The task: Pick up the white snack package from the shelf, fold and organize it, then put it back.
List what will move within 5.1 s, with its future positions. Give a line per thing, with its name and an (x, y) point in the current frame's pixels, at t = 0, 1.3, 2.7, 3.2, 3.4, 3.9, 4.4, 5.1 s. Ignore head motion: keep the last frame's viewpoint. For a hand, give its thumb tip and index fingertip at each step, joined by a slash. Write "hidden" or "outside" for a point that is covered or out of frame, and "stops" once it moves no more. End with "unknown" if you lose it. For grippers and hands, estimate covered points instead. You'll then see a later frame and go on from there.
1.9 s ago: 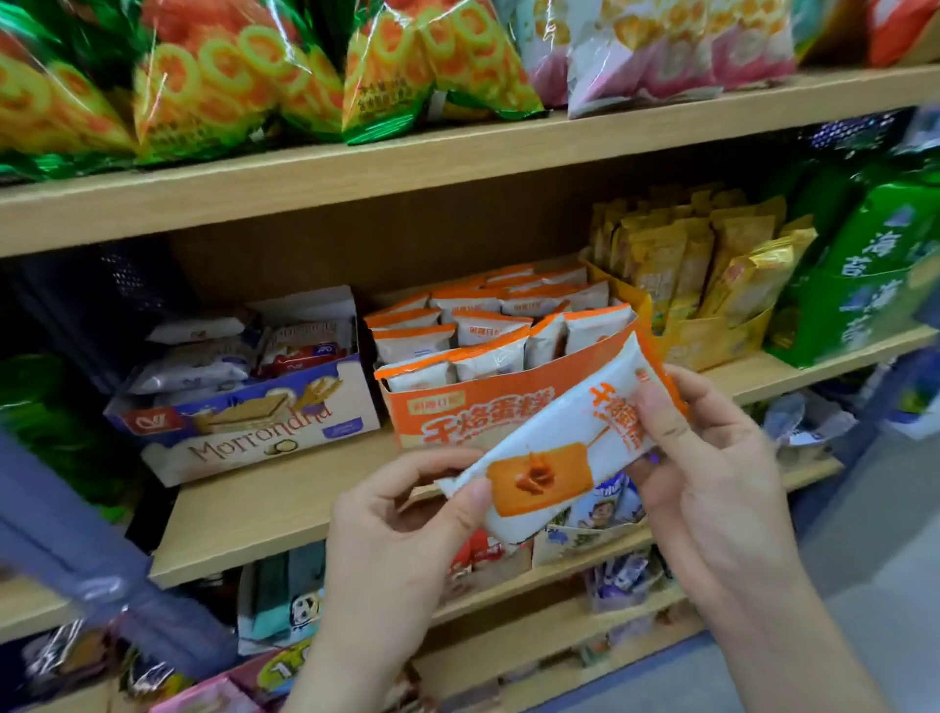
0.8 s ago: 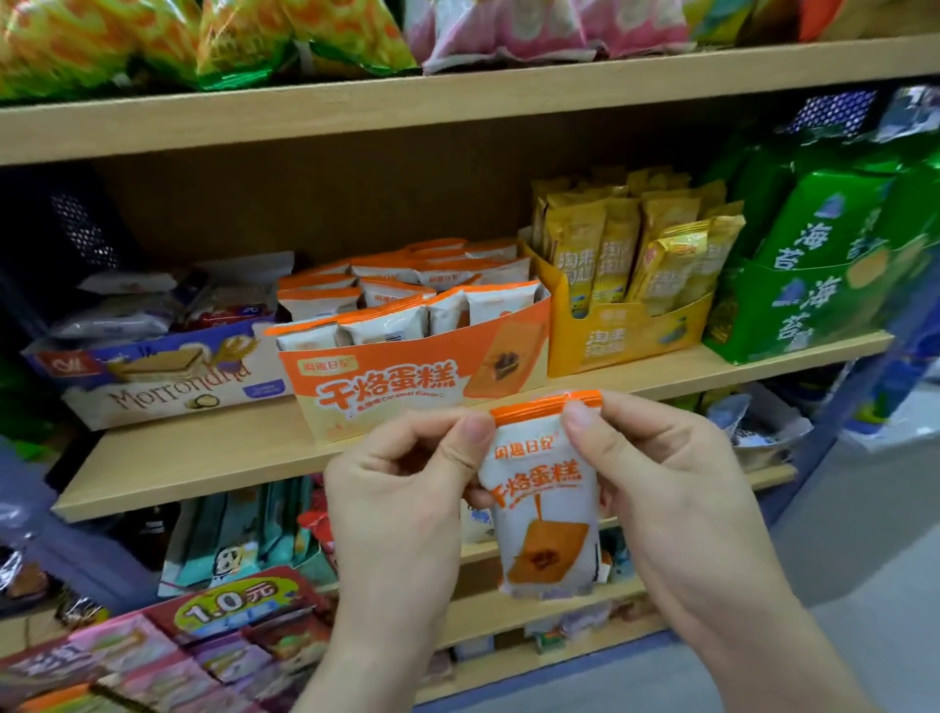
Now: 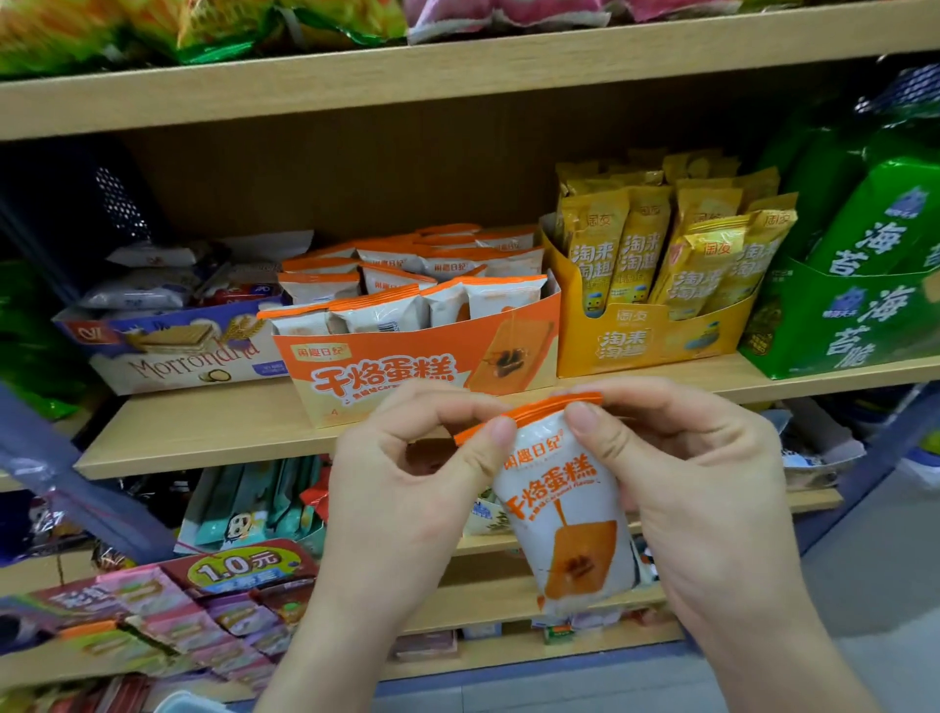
white and orange snack package: (562, 503) (495, 518) (500, 490) (499, 473) (487, 480) (505, 478) (385, 551) outside
left hand: (523, 423)/(517, 408) (430, 428)/(439, 438) (427, 452)/(431, 429) (501, 444)/(502, 392) (432, 385)/(450, 394) (506, 469)/(487, 415) (296, 536)/(307, 510) outside
right hand: (575, 419)/(568, 392) (454, 549)/(414, 506) (517, 499)/(502, 438) (480, 500)/(470, 426) (479, 501)/(482, 395) (531, 434)/(526, 355) (381, 571)/(349, 518) outside

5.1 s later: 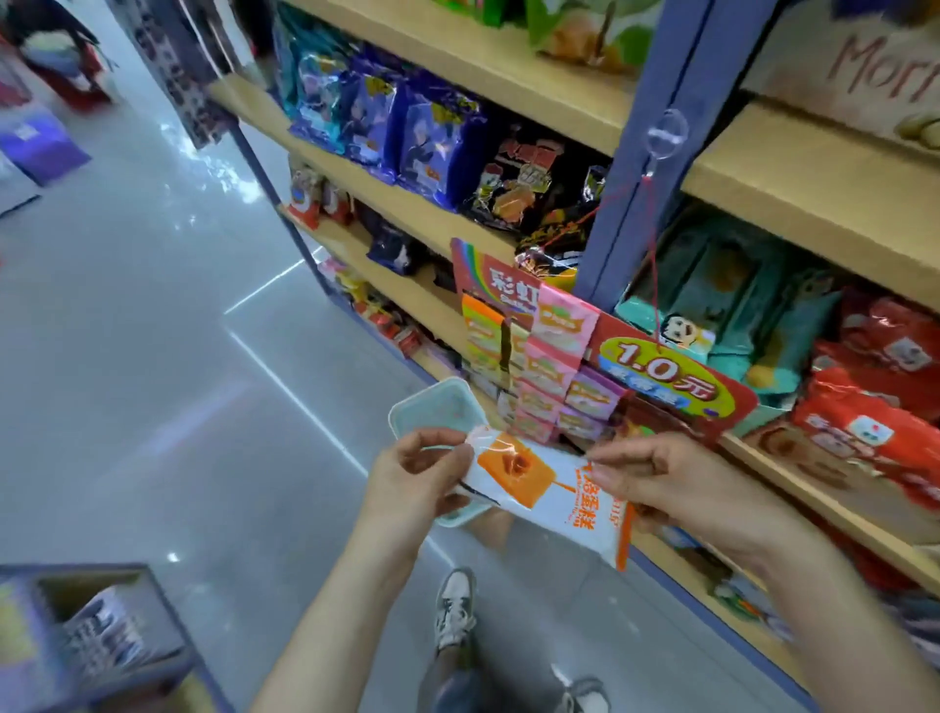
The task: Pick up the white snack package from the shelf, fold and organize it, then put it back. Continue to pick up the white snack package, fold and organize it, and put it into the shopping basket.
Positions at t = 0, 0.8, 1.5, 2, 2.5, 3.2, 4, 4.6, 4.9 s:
white and orange snack package: (548, 492) (441, 455) hidden hidden hidden hidden hidden hidden hidden
left hand: (466, 452)/(467, 446) (403, 495)/(416, 478) (472, 425)/(494, 415) outside unknown
right hand: (586, 478)/(573, 471) (456, 457)/(459, 450) (576, 437)/(549, 431) outside unknown

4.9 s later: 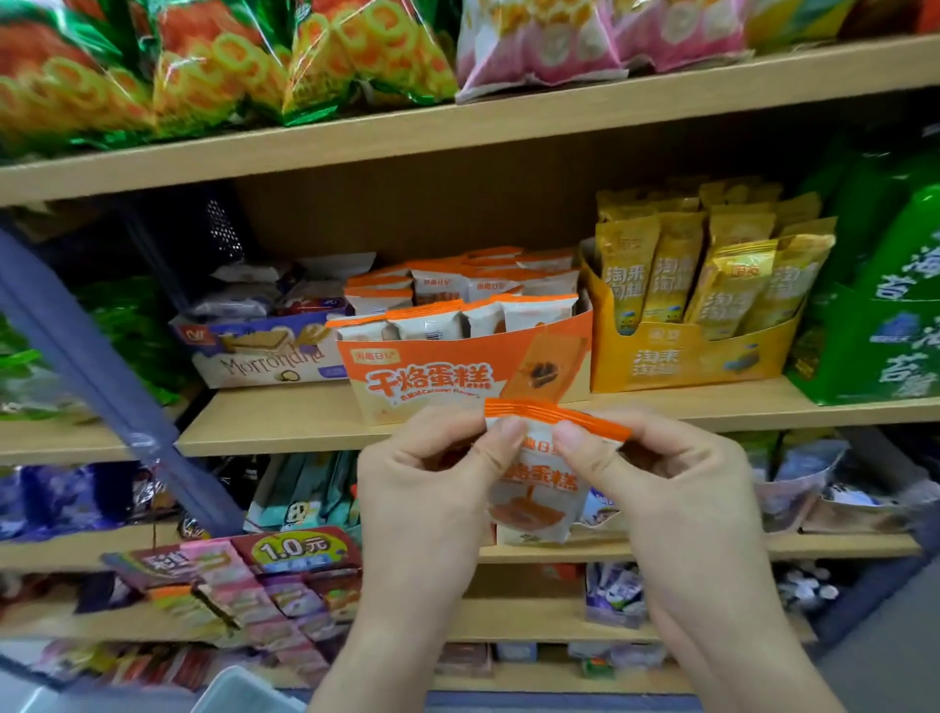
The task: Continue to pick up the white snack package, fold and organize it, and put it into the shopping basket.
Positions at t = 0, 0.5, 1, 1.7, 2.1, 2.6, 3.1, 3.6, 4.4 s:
white and orange snack package: (543, 470) (561, 500) (524, 514) (493, 499) (508, 478) (536, 441) (525, 448) (507, 447) (508, 482)
left hand: (532, 424)/(532, 409) (540, 458)/(558, 432) (479, 435)/(491, 424) (480, 451)/(493, 442) (449, 431)/(459, 438) (468, 419)/(476, 400) (522, 439)/(526, 400) (493, 435)/(499, 401) (504, 422)/(492, 408)
right hand: (561, 427)/(548, 416) (561, 428)/(556, 429) (497, 446)/(485, 425) (493, 464)/(473, 455) (520, 456)/(512, 442) (550, 434)/(547, 406) (527, 439)/(530, 415) (549, 427)/(525, 387) (521, 430)/(519, 409)

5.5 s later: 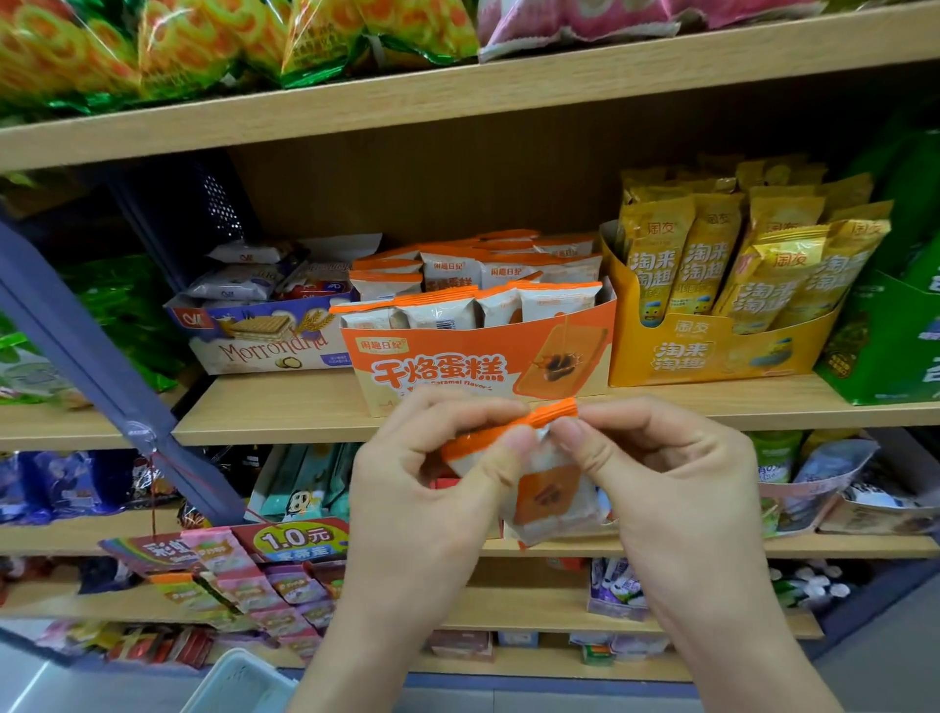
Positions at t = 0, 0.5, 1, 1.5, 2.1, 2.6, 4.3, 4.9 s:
white and orange snack package: (538, 478) (531, 461) (548, 461) (535, 456) (530, 434) (540, 448) (482, 477) (446, 161)
left hand: (532, 430)/(538, 413) (486, 418)/(496, 423) (528, 438)/(544, 404) (444, 425)/(454, 420) (438, 410)/(447, 406) (487, 434)/(497, 429) (500, 377)/(496, 352) (414, 292)/(415, 297)
right hand: (560, 432)/(556, 406) (537, 439)/(520, 415) (548, 440)/(521, 438) (581, 424)/(585, 411) (616, 396)/(604, 335) (602, 412)/(597, 374) (506, 497)/(477, 398) (470, 209)/(501, 167)

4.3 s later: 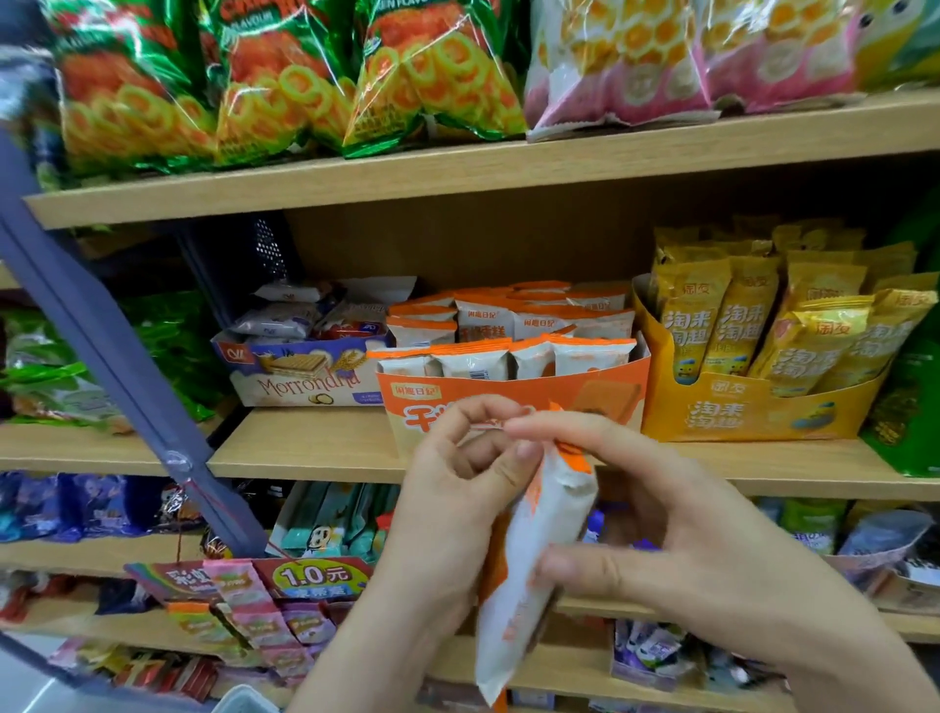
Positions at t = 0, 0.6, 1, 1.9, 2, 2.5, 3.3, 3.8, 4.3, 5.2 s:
white and orange snack package: (529, 556) (521, 268) (473, 281) hidden hidden hidden hidden hidden (473, 339) (473, 339)
white and orange snack package: hidden hidden hidden hidden hidden hidden (472, 309) (570, 318) (572, 423) (598, 501)
left hand: (540, 441)/(536, 414) (450, 342)/(450, 344) (443, 368)/(455, 340) (457, 349)/(465, 363) (459, 356)/(457, 372) (459, 369)/(460, 380) (458, 345)/(437, 335) (452, 330)/(446, 297) (482, 426)/(472, 375) (501, 493)/(518, 490)
right hand: (550, 576)/(522, 470) (515, 278)/(547, 239) (454, 277)/(480, 237) (466, 365)/(466, 347) (484, 329)/(476, 310) (474, 329)/(469, 320) (483, 306)/(480, 303) (653, 326)/(654, 316) (686, 415)/(676, 413) (663, 481)/(689, 395)

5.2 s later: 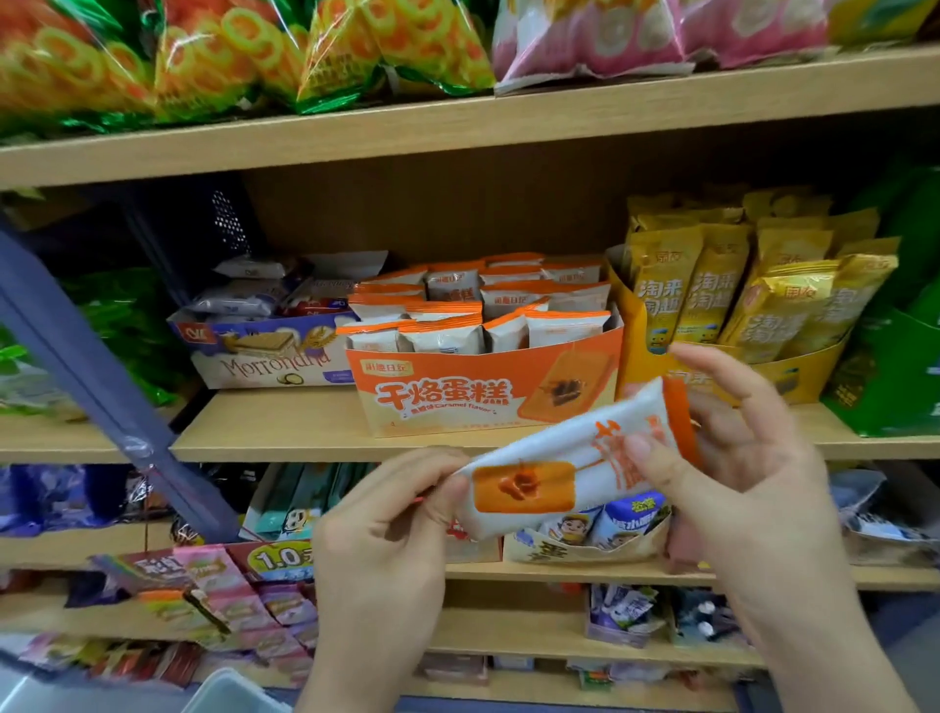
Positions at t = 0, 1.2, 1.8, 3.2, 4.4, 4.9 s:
white and orange snack package: (570, 468) (547, 531) (533, 496) (543, 504) (517, 515) (511, 509)
left hand: (473, 464)/(490, 460) (520, 489)/(530, 471) (480, 466)/(489, 451) (477, 458)/(488, 426) (432, 442)/(440, 453) (463, 459)/(464, 456)
right hand: (635, 445)/(660, 359) (535, 504)/(524, 495) (592, 457)/(576, 437) (545, 484)/(511, 454) (598, 505)/(588, 470) (595, 469)/(585, 432)

